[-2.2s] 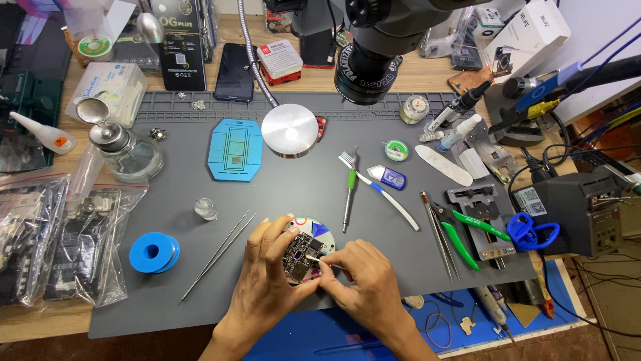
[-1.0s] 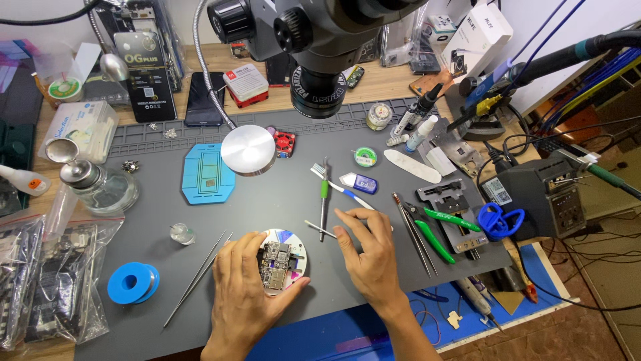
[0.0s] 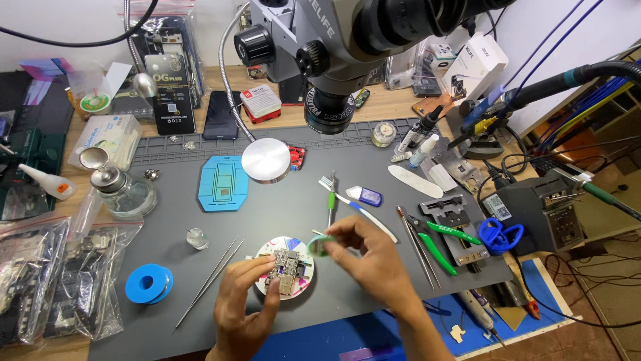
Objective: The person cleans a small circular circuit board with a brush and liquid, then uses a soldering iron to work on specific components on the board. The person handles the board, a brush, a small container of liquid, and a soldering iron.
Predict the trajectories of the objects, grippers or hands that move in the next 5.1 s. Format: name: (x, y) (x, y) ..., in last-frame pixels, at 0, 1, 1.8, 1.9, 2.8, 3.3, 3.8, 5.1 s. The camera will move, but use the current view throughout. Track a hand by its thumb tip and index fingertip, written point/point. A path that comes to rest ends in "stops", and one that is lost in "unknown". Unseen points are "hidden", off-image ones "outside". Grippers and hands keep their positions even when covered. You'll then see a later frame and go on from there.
small green solder wick spool: (320, 247) (280, 311) (250, 286) (245, 288) (258, 271) (260, 274) (265, 274) (282, 297)
purple flux syringe: hidden hidden hidden hidden (489, 298) (496, 323) (504, 352) hidden
left hand: (277, 281)/(272, 268) (290, 310)/(296, 307) (267, 301)/(256, 275) (265, 301)/(264, 273) (269, 279)/(264, 264) (268, 282)/(269, 267) (268, 282)/(275, 262) (275, 299)/(280, 291)
right hand: (326, 246)/(326, 237) (295, 288)/(297, 296) (342, 274)/(336, 280) (345, 271)/(339, 278) (452, 305)/(452, 297) (464, 290)/(468, 287) (495, 359)/(488, 338) (333, 216)/(330, 247)

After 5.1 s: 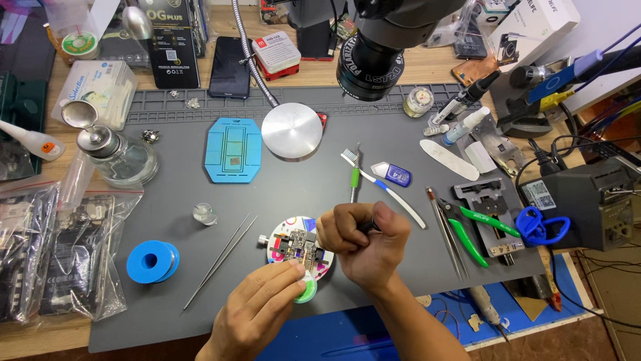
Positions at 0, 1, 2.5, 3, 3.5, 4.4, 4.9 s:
small green solder wick spool: (304, 289) (305, 288) hidden hidden (300, 276) (307, 279) (307, 279)
green and black soldering iron: outside outside outside outside (505, 293) (365, 285) (355, 285)
right hand: (376, 209)/(365, 241) (359, 204)/(353, 235) outside outside (504, 281)/(501, 275) (349, 279)/(347, 265) (341, 282)/(338, 267)

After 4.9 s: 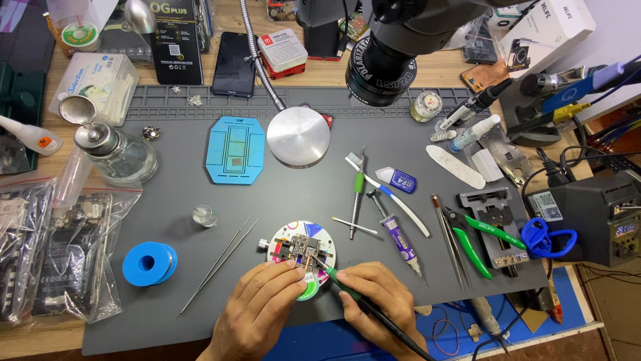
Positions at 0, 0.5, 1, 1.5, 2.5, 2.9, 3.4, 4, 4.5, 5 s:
small green solder wick spool: (307, 288) (307, 286) (305, 285) (304, 285) (302, 284) (300, 286) (299, 282) stops
left hand: (293, 294)/(303, 285) (293, 292)/(303, 283) (292, 292)/(301, 283) (292, 291)/(303, 282) (293, 290)/(300, 283) (289, 293)/(294, 290) (290, 292)/(295, 284) (287, 289)/(292, 280) stops

